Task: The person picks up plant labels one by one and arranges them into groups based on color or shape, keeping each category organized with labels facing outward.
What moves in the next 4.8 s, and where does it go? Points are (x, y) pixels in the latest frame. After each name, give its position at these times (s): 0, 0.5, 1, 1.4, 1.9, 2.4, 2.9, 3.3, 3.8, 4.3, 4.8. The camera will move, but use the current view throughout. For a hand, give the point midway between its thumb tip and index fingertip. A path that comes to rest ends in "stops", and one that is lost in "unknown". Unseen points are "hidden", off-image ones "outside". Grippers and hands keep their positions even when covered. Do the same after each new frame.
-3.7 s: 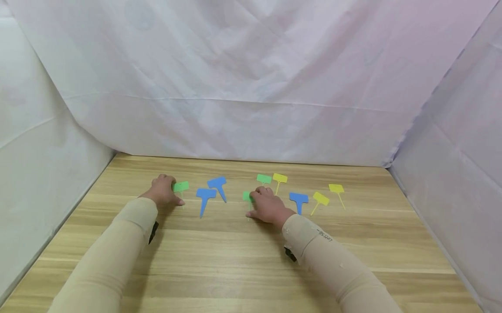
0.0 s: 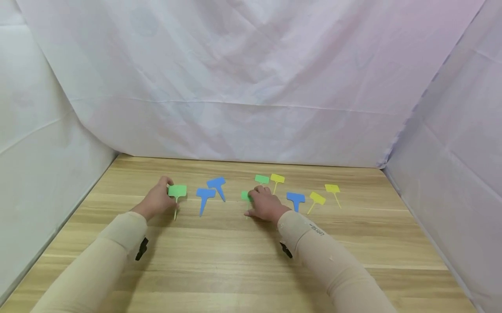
green plant label: (177, 192) (178, 200) (181, 208) (178, 214) (179, 221) (179, 224) stops
left hand: (173, 195) (174, 203) (176, 214) (174, 221) (175, 227) (175, 229) stops

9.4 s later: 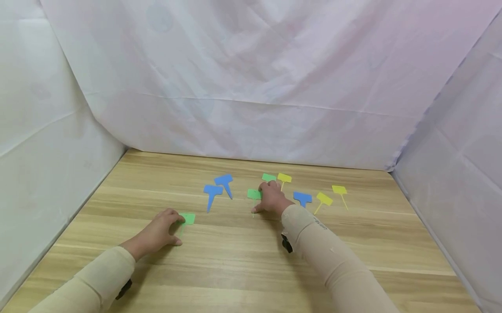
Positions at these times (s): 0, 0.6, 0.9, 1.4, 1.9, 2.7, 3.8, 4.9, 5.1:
green plant label: (255, 197) (253, 194) (253, 195) (252, 194) (253, 194) (256, 195) (239, 204) (220, 214) (218, 216)
right hand: (255, 201) (254, 199) (253, 199) (253, 198) (254, 197) (257, 199) (238, 208) (220, 219) (218, 220)

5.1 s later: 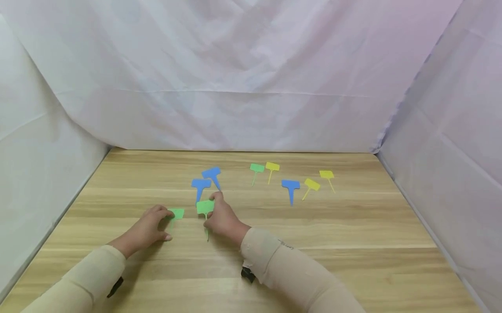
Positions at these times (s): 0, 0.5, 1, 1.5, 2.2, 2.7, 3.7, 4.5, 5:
green plant label: (206, 209) (199, 211) (197, 215) (197, 215) (195, 215) (194, 216) stops
right hand: (207, 213) (200, 215) (197, 219) (195, 219) (194, 220) (193, 221) (191, 219) stops

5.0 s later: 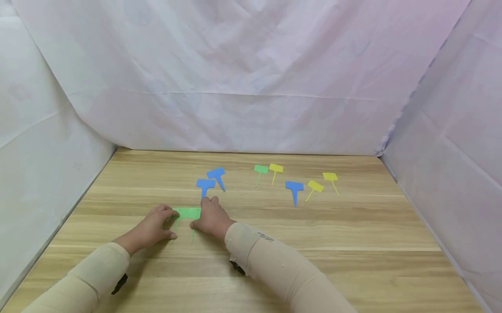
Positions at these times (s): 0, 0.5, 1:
left hand: (176, 228) (180, 219) unknown
right hand: (195, 217) (202, 208) unknown

